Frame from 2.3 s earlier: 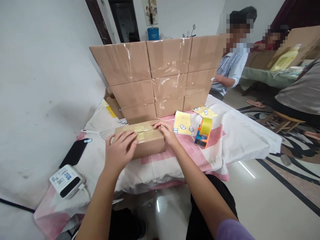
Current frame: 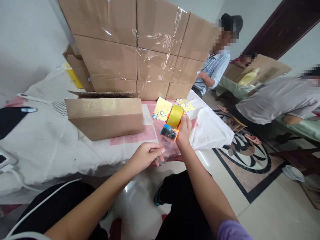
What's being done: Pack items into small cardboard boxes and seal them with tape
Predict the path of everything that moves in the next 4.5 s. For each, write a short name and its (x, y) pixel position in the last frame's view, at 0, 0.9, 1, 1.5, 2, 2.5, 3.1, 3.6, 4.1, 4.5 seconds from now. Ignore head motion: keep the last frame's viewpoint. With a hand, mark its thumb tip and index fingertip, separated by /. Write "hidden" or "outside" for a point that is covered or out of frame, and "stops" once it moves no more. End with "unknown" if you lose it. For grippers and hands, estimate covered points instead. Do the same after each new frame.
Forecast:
orange and blue tape dispenser with yellow roll: (173, 123) (170, 123) (168, 125) (166, 129) (171, 128) (173, 128) (173, 129) (170, 131) (159, 134) (170, 132)
left hand: (166, 150)/(163, 155) (156, 151)/(154, 150) (156, 152)/(153, 152) (157, 157)/(149, 159) (157, 162)/(143, 166) (153, 138)/(151, 146) (159, 150)/(156, 154) (157, 147)/(152, 153) (146, 155)/(142, 161) (148, 164)/(151, 157)
right hand: (183, 114)/(179, 119) (179, 118)/(175, 123) (177, 118)/(172, 123) (166, 122)/(166, 121) (177, 118)/(173, 119) (178, 119)/(174, 118) (178, 120)/(174, 119) (177, 117)/(169, 120) (164, 119)/(159, 123) (175, 112)/(168, 118)

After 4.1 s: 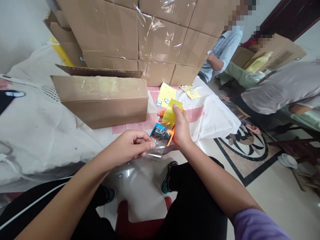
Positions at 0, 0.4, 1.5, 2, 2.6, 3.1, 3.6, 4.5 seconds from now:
orange and blue tape dispenser with yellow roll: (167, 122) (181, 119) (180, 120) (172, 126) (176, 129) (189, 121) (185, 126) (178, 130)
left hand: (155, 144)/(150, 150) (160, 154)/(160, 146) (163, 155)/(162, 156) (161, 151)/(156, 156) (168, 147)/(161, 154) (176, 148)/(166, 150) (173, 149)/(164, 153) (165, 146)/(154, 152)
right hand: (175, 103)/(168, 109) (193, 94)/(181, 102) (186, 104)/(182, 105) (180, 105)/(172, 110) (187, 110)/(182, 113) (198, 103)/(190, 106) (196, 106)/(187, 110) (192, 111)/(184, 114)

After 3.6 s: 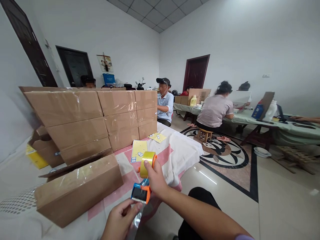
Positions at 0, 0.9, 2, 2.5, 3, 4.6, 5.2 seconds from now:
orange and blue tape dispenser with yellow roll: (145, 175) (144, 180) (145, 178) (145, 178) (145, 177) (154, 168) (166, 157)
left hand: (142, 200)/(142, 209) (138, 201)/(133, 215) (140, 203)/(137, 212) (141, 203)/(137, 213) (141, 204)/(134, 216) (144, 186)/(140, 202) (151, 175)/(147, 189)
right hand: (145, 159)/(144, 162) (148, 161)/(147, 164) (147, 160)/(145, 161) (148, 159)/(146, 161) (147, 158)/(146, 161) (157, 149)/(154, 154) (171, 141)/(165, 144)

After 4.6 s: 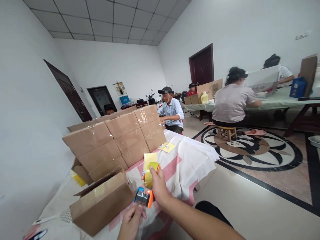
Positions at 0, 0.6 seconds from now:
orange and blue tape dispenser with yellow roll: (149, 184) (158, 172)
left hand: (140, 203)/(143, 217) (148, 191)/(150, 204)
right hand: (150, 165)/(150, 169) (160, 156)/(159, 159)

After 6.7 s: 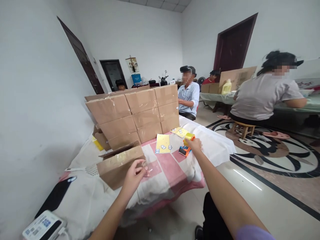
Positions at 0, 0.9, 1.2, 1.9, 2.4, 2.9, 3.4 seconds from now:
small cardboard box: (120, 167) (120, 167) (120, 167) (126, 167) (128, 166) (133, 166) (132, 169)
strip of clear tape: (147, 170) (136, 168) (135, 168) (139, 168) (139, 160) (130, 142) (132, 159)
left hand: (149, 165)/(146, 163) (131, 157)/(131, 163) (129, 157)/(129, 164) (119, 156)/(118, 150) (127, 168)/(125, 156) (134, 168)/(132, 157) (129, 159)/(127, 152)
right hand: (187, 137)/(193, 137) (141, 168)/(145, 173) (140, 168)/(144, 173) (143, 165)/(145, 170) (143, 156)/(146, 160) (134, 146)/(134, 149) (136, 157)/(137, 158)

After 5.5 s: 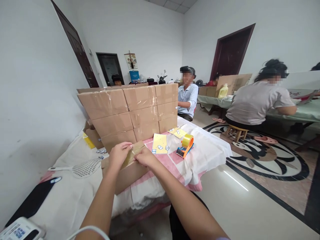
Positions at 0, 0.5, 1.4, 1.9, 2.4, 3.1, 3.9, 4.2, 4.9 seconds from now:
small blue and white sticker: (160, 147) (160, 147) (160, 147) (160, 147) (160, 147) (160, 147) (160, 146) (168, 155) (185, 150)
left hand: (131, 146)/(132, 145) (132, 147)/(132, 146) (131, 147)/(132, 147) (137, 166)/(136, 150) (133, 169)/(135, 152) (130, 171)/(133, 155) (142, 159)/(142, 154) (167, 161)/(165, 161) (178, 159)/(173, 160)
right hand: (135, 159)/(135, 158) (137, 157)/(136, 157) (145, 160)/(151, 152) (144, 161)/(149, 154) (153, 164)/(155, 161) (162, 150)/(158, 145) (160, 147)/(159, 145) (168, 153)/(171, 153) (185, 150)/(187, 149)

